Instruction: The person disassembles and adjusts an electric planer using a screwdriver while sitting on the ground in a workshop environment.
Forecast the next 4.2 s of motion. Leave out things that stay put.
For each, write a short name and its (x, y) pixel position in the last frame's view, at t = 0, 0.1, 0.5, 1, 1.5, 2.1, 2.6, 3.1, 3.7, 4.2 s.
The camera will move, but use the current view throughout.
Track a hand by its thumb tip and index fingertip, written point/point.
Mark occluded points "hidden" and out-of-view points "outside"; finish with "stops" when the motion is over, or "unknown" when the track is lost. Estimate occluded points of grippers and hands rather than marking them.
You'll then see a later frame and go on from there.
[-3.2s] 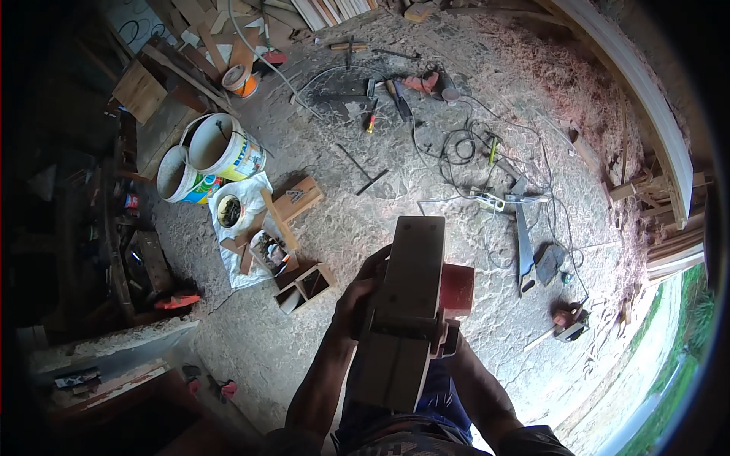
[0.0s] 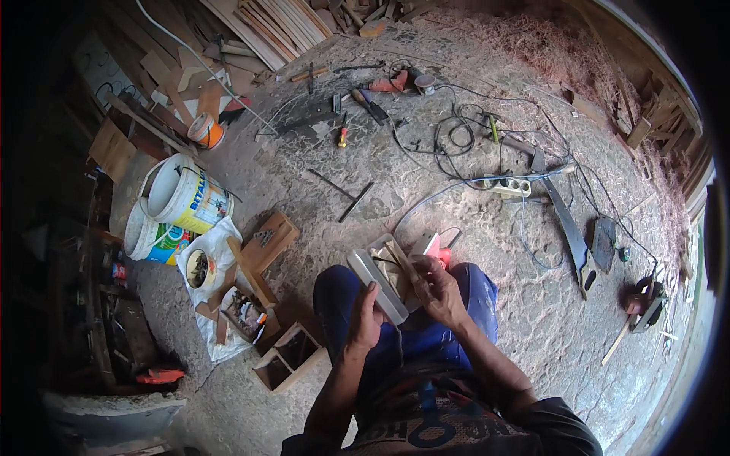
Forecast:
grey glasses case: (386, 280) (376, 279) (325, 286) (285, 347) hidden hidden hidden hidden (297, 354) (297, 354)
metal-framed eyeglasses: (390, 267) (381, 264) (367, 277) (367, 286) (374, 287) (434, 293) (425, 301) (407, 347) hidden hidden
left hand: (369, 284)/(379, 277) (365, 286)/(371, 275) (325, 296)/(322, 284) (304, 355)/(280, 353) (326, 299)/(330, 284) (396, 318)/(396, 299) (333, 373)/(323, 324) outside/(221, 428) outside outside
right hand: (415, 279)/(411, 265) (412, 284)/(412, 275) (390, 289)/(387, 279) (389, 301)/(383, 286) (414, 283)/(399, 262) (478, 263)/(484, 246) (530, 285)/(535, 259) (594, 365)/(602, 332) (606, 395)/(630, 366) (611, 379)/(651, 336)

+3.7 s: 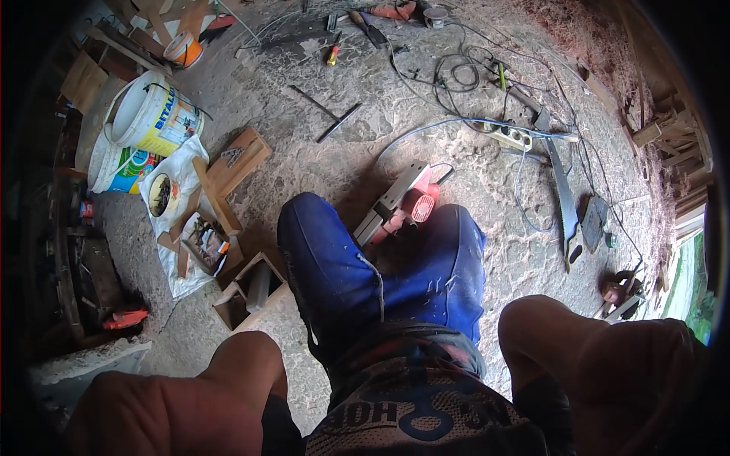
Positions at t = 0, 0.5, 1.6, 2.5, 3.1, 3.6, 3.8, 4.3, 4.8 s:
red electric planer: (399, 205) (399, 205) (454, 197) (418, 233) (421, 224) (429, 170) (423, 170) (411, 166) (400, 158)

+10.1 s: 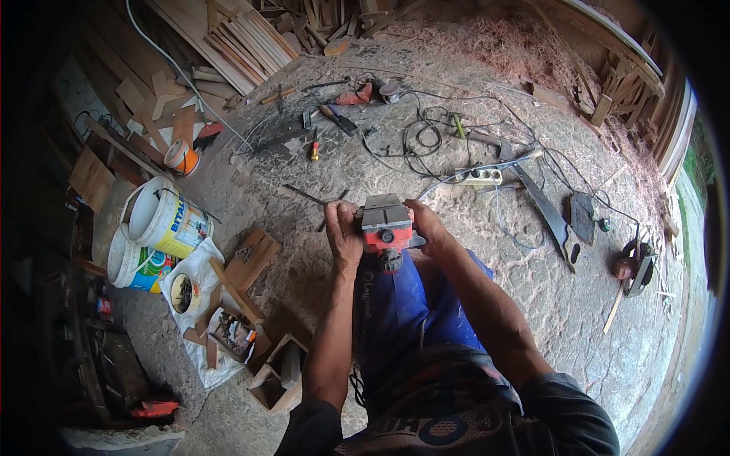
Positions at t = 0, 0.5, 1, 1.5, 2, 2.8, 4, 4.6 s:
red electric planer: (386, 226) (385, 226) (385, 225) (386, 226) (384, 226) (412, 230) (415, 253) (460, 231)
left hand: (345, 205)/(350, 208) (344, 206)/(348, 210) (343, 206)/(349, 210) (344, 206)/(349, 209) (344, 207)/(349, 208) (378, 220)/(383, 224) (405, 254)/(388, 242) (435, 205)/(438, 203)
right hand: (405, 202)/(394, 209) (405, 202)/(393, 209) (404, 202)/(392, 209) (405, 202)/(393, 209) (404, 202)/(393, 209) (438, 213)/(433, 210) (426, 235)/(422, 234) (482, 223)/(477, 223)

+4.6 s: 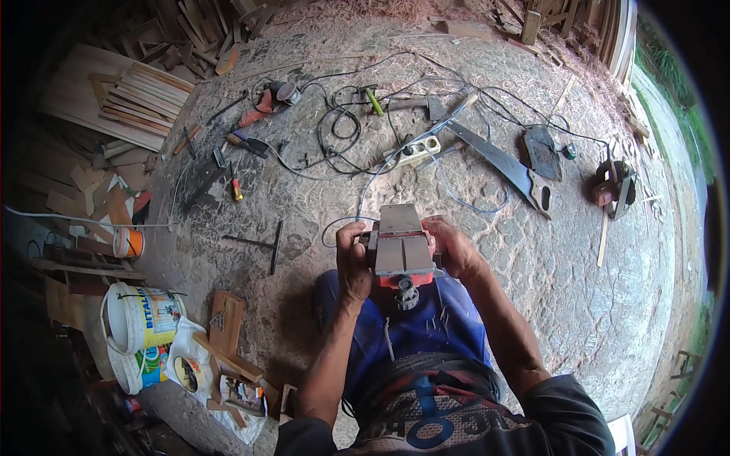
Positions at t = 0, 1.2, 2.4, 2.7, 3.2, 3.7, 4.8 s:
red electric planer: (403, 251) (430, 260) (417, 274) (403, 263) (390, 263) (319, 277) (312, 274)
left hand: (359, 246)/(367, 230) (374, 241)/(382, 246) (342, 268)/(361, 272) (333, 241)/(351, 246) (325, 252)/(335, 254) (253, 290)/(242, 271) (238, 290)/(243, 271)
right hand: (427, 226)/(422, 225) (455, 232)/(443, 222) (443, 231)/(434, 229) (436, 229)/(423, 226) (418, 224)/(408, 220) (349, 222)/(342, 223) (334, 228)/(329, 228)

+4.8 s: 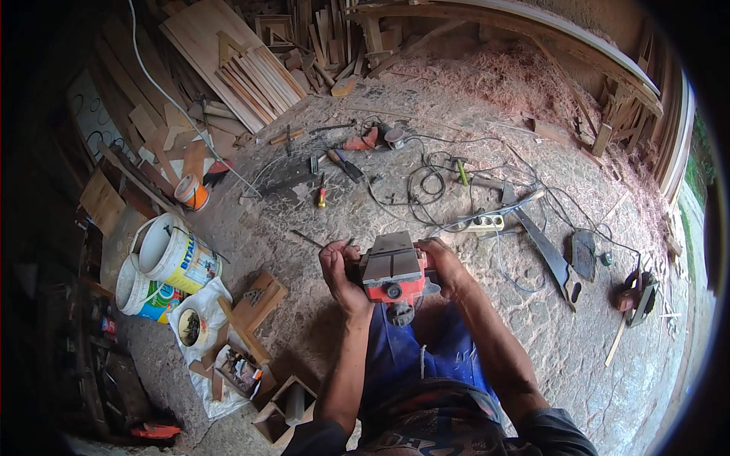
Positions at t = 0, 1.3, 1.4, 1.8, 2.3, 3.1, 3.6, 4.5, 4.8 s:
red electric planer: (394, 270) (416, 283) (418, 282) (420, 266) (417, 263) (422, 276) stops
T-handle socket wrench: (311, 242) (311, 242) (311, 242) (311, 242) (316, 250) (476, 208) (471, 229) (463, 230) (460, 229)
left hand: (332, 254)/(341, 243) (424, 303)/(400, 284) (426, 302)/(402, 284) (436, 299)/(415, 286) (424, 291)/(399, 266) (420, 286)/(395, 266) (419, 272)/(400, 256) (417, 261)/(401, 243) (418, 259)/(400, 241)
right hand: (422, 243)/(416, 244) (423, 260)/(416, 263) (424, 261)/(419, 264) (353, 256)/(349, 251) (330, 275)/(331, 272) (493, 205)/(498, 214) (487, 217)/(493, 231) (481, 216)/(487, 229) (475, 213)/(485, 221)

